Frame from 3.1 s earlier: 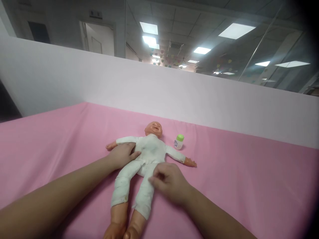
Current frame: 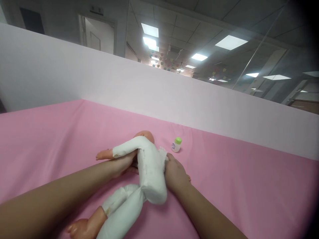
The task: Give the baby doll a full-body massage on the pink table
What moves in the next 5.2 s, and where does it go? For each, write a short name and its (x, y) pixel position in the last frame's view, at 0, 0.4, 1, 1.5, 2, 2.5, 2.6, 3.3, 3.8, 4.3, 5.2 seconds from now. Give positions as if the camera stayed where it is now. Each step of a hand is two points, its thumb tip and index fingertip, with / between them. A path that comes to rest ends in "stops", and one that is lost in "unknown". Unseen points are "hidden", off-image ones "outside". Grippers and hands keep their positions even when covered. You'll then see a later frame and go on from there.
baby doll with white cloth body: (151, 171) (156, 168) (152, 163) (148, 151) (149, 151) (149, 152) (149, 152) (147, 149) (148, 155) (148, 153) (148, 162)
right hand: (166, 167)/(160, 165) (167, 164)/(163, 161) (166, 164)/(162, 160) (155, 168)/(158, 151) (146, 173)/(156, 149) (153, 180)/(157, 149) (155, 180)/(157, 150) (152, 173)/(150, 158) (156, 172)/(152, 173) (153, 173)/(149, 165) (152, 172)/(149, 168)

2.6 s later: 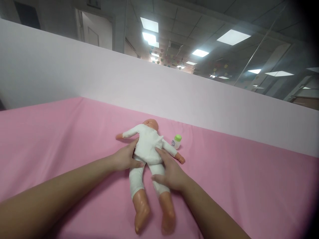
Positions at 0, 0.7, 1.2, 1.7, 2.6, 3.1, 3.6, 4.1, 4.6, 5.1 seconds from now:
baby doll with white cloth body: (149, 149) (147, 146) (148, 152) (147, 151) (147, 159) (147, 159) (147, 163) (148, 166) stops
left hand: (144, 164)/(145, 139) (144, 165)/(145, 161) (143, 168)/(145, 167) (146, 168)/(148, 162) (147, 165)/(147, 164) (145, 165)/(148, 162) (145, 164)/(150, 159) (146, 164)/(148, 163) (145, 163)/(150, 159) (146, 163)/(153, 153)
right hand: (154, 177)/(156, 148) (151, 170)/(149, 155) (155, 169)/(151, 170) (152, 170)/(148, 162) (151, 169)/(148, 165) (152, 167)/(150, 158) (155, 166)/(151, 157) (153, 169)/(149, 162) (154, 165)/(150, 157) (155, 165)/(152, 154)

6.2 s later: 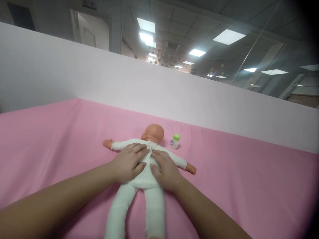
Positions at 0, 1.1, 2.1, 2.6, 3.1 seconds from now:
left hand: (145, 163)/(151, 151) (145, 164)/(150, 149) (144, 163)/(148, 148) (141, 153)/(133, 156) (145, 151)/(136, 158)
right hand: (153, 165)/(149, 153) (152, 166)/(150, 149) (152, 166)/(152, 149) (156, 163)/(157, 156) (156, 161)/(157, 159)

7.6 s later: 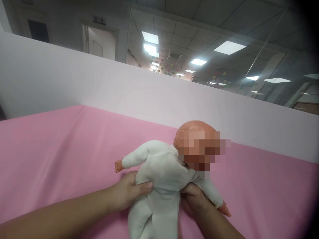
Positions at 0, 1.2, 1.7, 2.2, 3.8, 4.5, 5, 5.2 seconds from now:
baby doll with white cloth body: (159, 191) (160, 174) (155, 174) (151, 180) (153, 181) (153, 184) stops
left hand: (153, 184)/(161, 187) (147, 176)/(151, 203) (143, 179)/(143, 163) (146, 181)/(139, 184) (157, 136)/(154, 134) (156, 139)/(154, 134) (154, 140)/(152, 134) (157, 141)/(153, 135)
right hand: (176, 185)/(170, 171) (173, 170)/(171, 174) (170, 173)/(169, 175) (163, 187)/(162, 181) (162, 139)/(163, 137) (162, 141)/(165, 138) (161, 143)/(164, 137) (159, 142)/(165, 138)

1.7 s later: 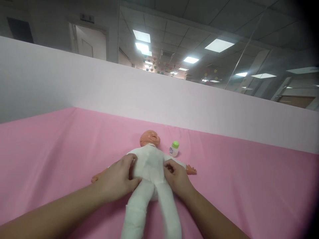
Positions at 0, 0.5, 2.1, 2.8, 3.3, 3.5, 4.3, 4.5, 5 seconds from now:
baby doll with white cloth body: (150, 171) (147, 177) (149, 178) (148, 180) stops
left hand: (138, 176)/(138, 161) (141, 176)/(134, 180) (151, 134)/(148, 132) (150, 137)/(148, 132) (148, 138)/(146, 133) (151, 139)/(147, 133) (151, 139)/(147, 133) (151, 139)/(147, 133) (147, 136)/(146, 133)
right hand: (163, 168)/(163, 170) (157, 181)/(156, 176) (156, 137)/(157, 134) (156, 138)/(159, 136) (155, 141)/(158, 135) (152, 140)/(159, 135) (153, 140)/(159, 136) (153, 139)/(160, 136) (156, 140)/(158, 136)

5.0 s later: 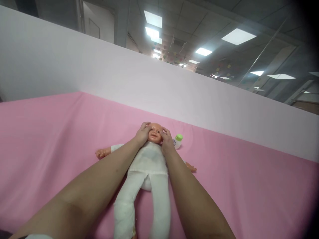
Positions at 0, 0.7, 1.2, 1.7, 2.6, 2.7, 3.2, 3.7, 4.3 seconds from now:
left hand: (151, 126)/(151, 123) (154, 126)/(153, 122) (154, 130)/(152, 123) (154, 127)/(152, 123) (153, 127)/(152, 123) (152, 127)/(152, 122) (156, 129)/(153, 122) (152, 127)/(152, 123) (153, 134)/(151, 130)
right hand: (160, 130)/(162, 127) (161, 128)/(162, 127) (157, 130)/(162, 126) (161, 128)/(162, 127) (162, 130)/(162, 127) (161, 131)/(162, 127) (158, 129)/(163, 127) (162, 131)/(162, 127) (156, 138)/(160, 132)

